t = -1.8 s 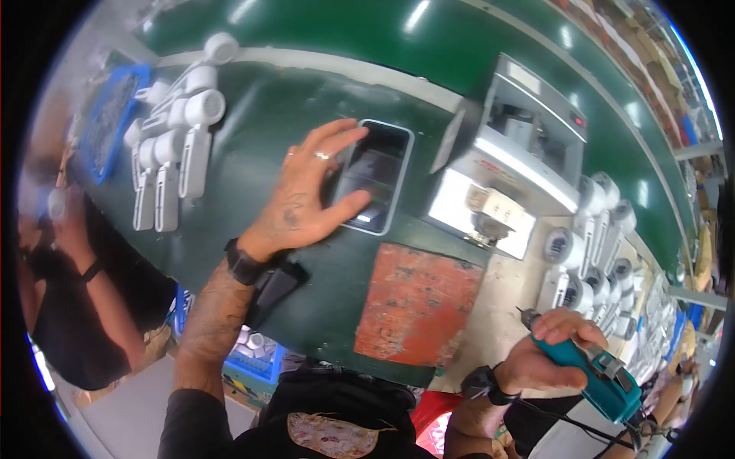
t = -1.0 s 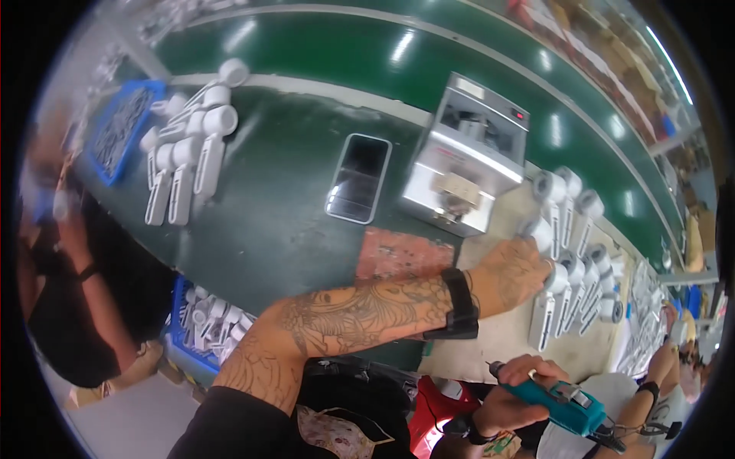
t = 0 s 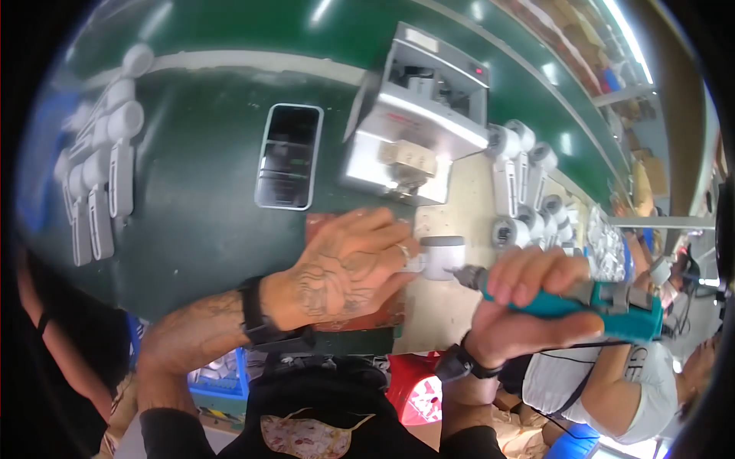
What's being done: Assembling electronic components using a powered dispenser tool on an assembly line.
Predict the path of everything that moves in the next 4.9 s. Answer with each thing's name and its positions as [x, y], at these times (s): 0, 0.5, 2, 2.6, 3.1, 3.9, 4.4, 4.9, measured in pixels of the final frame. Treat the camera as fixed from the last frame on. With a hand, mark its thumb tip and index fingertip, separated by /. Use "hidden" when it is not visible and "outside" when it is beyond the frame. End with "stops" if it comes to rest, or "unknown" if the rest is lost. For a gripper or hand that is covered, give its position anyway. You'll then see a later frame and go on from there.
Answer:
teal electric screwdriver: [568, 302] [535, 170] [551, 189] [548, 287] [536, 299] [559, 369] [546, 389] [544, 374]
white handheld fan: [423, 259] [413, 257] [411, 262] [415, 259] [418, 256] [394, 279] [164, 112] [164, 112]
white handheld fan: [509, 238] [509, 238] [509, 238] [509, 238] [509, 238] [509, 238] [509, 238] [494, 255]
left hand: [403, 279]/[409, 253] [399, 278]/[409, 240] [402, 278]/[410, 241] [399, 270]/[401, 245] [393, 266]/[409, 240] [353, 295]/[357, 273] [476, 293]/[486, 266] [487, 294]/[490, 283]
right hand: [608, 335]/[551, 281] [534, 160]/[480, 134] [566, 179]/[505, 138] [575, 313]/[525, 234] [544, 323]/[502, 251] [583, 405]/[555, 357] [538, 418]/[524, 367] [546, 394]/[527, 349]

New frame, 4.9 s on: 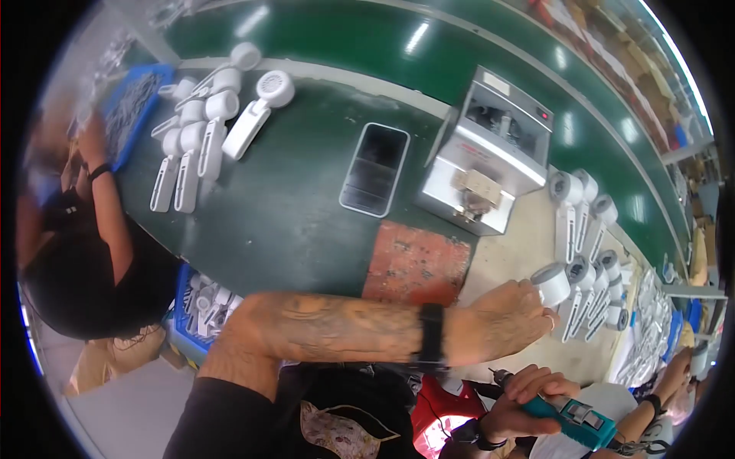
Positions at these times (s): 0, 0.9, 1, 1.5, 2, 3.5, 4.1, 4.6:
teal electric screwdriver: [560, 413] [595, 213] [580, 198] [577, 281] [565, 280] [563, 316] [549, 315] [597, 305]
white handheld fan: [540, 291] [466, 281] [462, 280] [464, 283] [461, 280] [465, 278] [452, 293] [254, 127]
left hand: [526, 328]/[531, 318] [450, 293]/[459, 266] [446, 296]/[459, 266] [446, 298]/[460, 264] [450, 299]/[463, 266] [443, 288]/[458, 267] [432, 300]/[457, 279] [304, 163]/[305, 129]
right hand: [556, 434]/[551, 386] [591, 194]/[549, 164] [557, 181]/[531, 162] [573, 287]/[544, 236] [551, 277]/[527, 248] [548, 330]/[536, 276] [544, 327]/[521, 295] [613, 310]/[595, 274]

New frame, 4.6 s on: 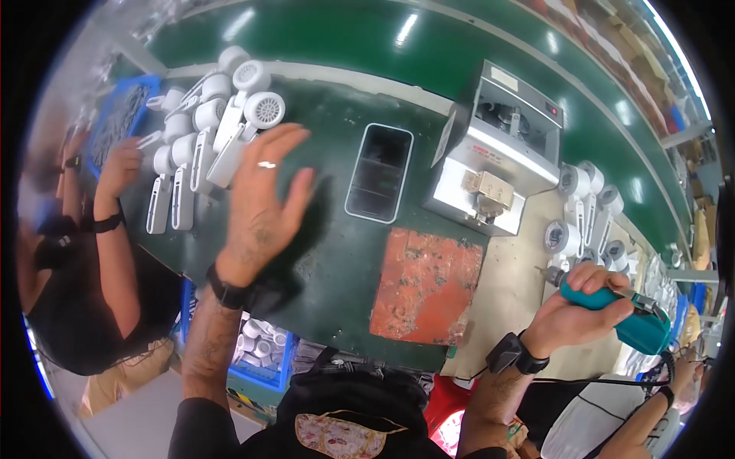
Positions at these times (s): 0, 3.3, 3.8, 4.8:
teal electric screwdriver: [614, 308] [605, 329] [591, 314] [593, 318]
left hand: [304, 170]/[303, 132] [312, 189]/[321, 156] [353, 123]/[356, 104] [359, 154]/[364, 122]
right hand: [630, 312]/[613, 276] [611, 343]/[599, 291] [599, 331]/[585, 281] [595, 334]/[583, 280]

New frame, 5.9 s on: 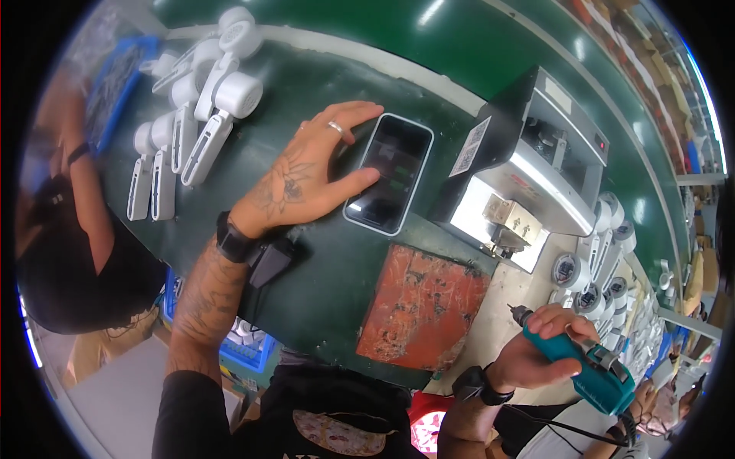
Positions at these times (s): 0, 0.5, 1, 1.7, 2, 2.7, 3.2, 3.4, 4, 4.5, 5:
teal electric screwdriver: [578, 359] [568, 408] [550, 435] [609, 424] [602, 417] [558, 428] [544, 418] [554, 427] [640, 331] [622, 285] [598, 360]
white handheld fan: [563, 287] [563, 287] [565, 294] [483, 320] [480, 320] [470, 316] [466, 312] [468, 317] [479, 320] [471, 310] [475, 313]
left hand: [368, 173]/[383, 112] [474, 272]/[492, 244] [547, 331]/[570, 310] [465, 326]/[475, 305] [460, 330]/[476, 305] [458, 330]/[474, 304] [459, 327]/[471, 303] [462, 329]/[472, 305] [462, 322]/[470, 296] [450, 324]/[471, 288] [454, 328]/[478, 291]
right hand: [575, 379]/[579, 316] [559, 425]/[566, 360] [531, 450]/[548, 396] [615, 453]/[602, 385] [602, 451]/[593, 349] outside/[546, 351] [512, 437]/[526, 330] outside/[543, 348] [663, 338]/[619, 244] [611, 272]/[566, 229] [593, 374]/[568, 301]

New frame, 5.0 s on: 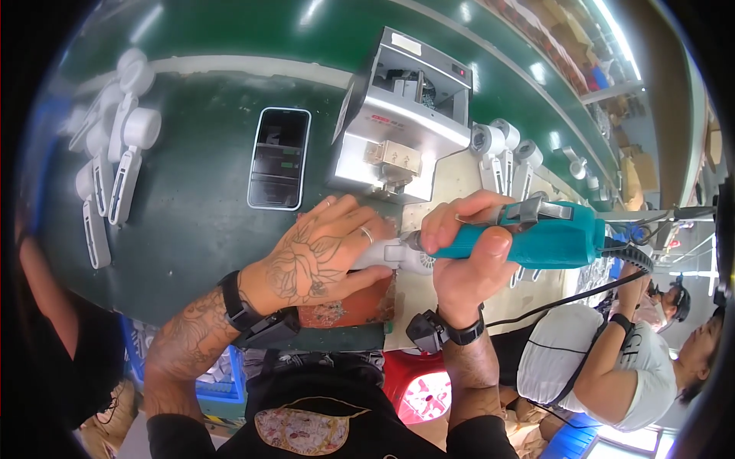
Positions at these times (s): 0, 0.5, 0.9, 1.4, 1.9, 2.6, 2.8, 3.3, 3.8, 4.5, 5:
teal electric screwdriver: [514, 238] [496, 222] [502, 164] [521, 283] [507, 276] [521, 355] [533, 361] [535, 356] [548, 325] [521, 280] [522, 285]
white handheld fan: [394, 254] [392, 250] [396, 252] [395, 249] [391, 248] [172, 112] stops
white handheld fan: hidden hidden hidden hidden hidden [487, 234] [487, 234] [482, 249] [413, 259] [398, 264] [395, 263]
left hand: [380, 273]/[388, 232] [378, 269]/[382, 234] [382, 274]/[387, 235] [376, 258]/[388, 233] [375, 258]/[388, 233] [179, 187]/[176, 158] [436, 267]/[441, 243] [457, 269]/[475, 246] [393, 271]/[399, 244] [388, 276]/[388, 249] [390, 275]/[391, 250]
right hand: [508, 244]/[464, 202] [476, 220]/[445, 200] [482, 143]/[449, 136] [512, 299]/[475, 240] [473, 284]/[462, 250] [521, 378]/[493, 330] [523, 388]/[502, 335] [529, 378]/[503, 328] [550, 354]/[509, 281] [513, 310]/[480, 231] [512, 316]/[475, 229]

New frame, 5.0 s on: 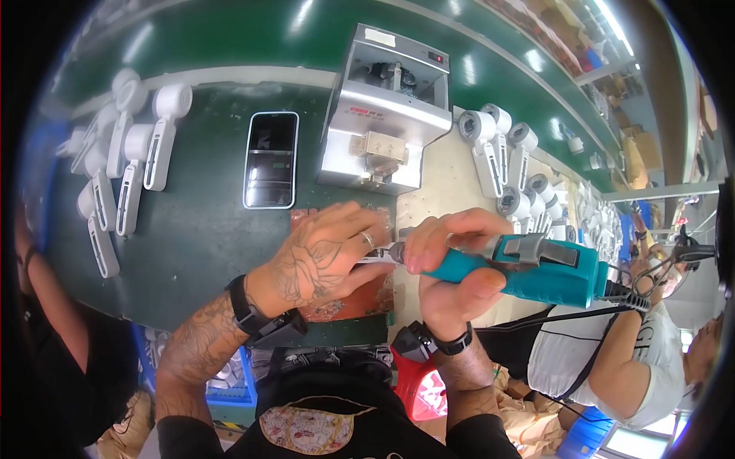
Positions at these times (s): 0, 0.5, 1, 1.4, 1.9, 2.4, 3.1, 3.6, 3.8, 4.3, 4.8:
teal electric screwdriver: [508, 265] [497, 134] [511, 213] [496, 220] [495, 190] [467, 139] [500, 259] [509, 310] [530, 372] [530, 339] [531, 357]
white handheld fan: [385, 254] [388, 249] [389, 250] [388, 248] [388, 244] [385, 246] [391, 246] [386, 281] [269, 218] [167, 149] [167, 149]
left hand: [382, 267]/[381, 242] [374, 270]/[381, 224] [376, 267]/[382, 223] [376, 269]/[381, 224] [377, 265]/[381, 222] [369, 258]/[376, 222] [371, 258]/[383, 225] [361, 293]/[376, 270] [254, 244]/[255, 216] [190, 165]/[185, 128] [487, 267]/[495, 241]
right hand: [496, 298]/[455, 211] [474, 112]/[434, 100] [497, 211]/[452, 176] [470, 221]/[440, 194] [475, 183]/[438, 171] [429, 121]/[411, 125] [480, 266]/[448, 227] [484, 335]/[455, 281] [536, 411]/[514, 345] [512, 364]/[500, 314] [504, 379]/[504, 331]

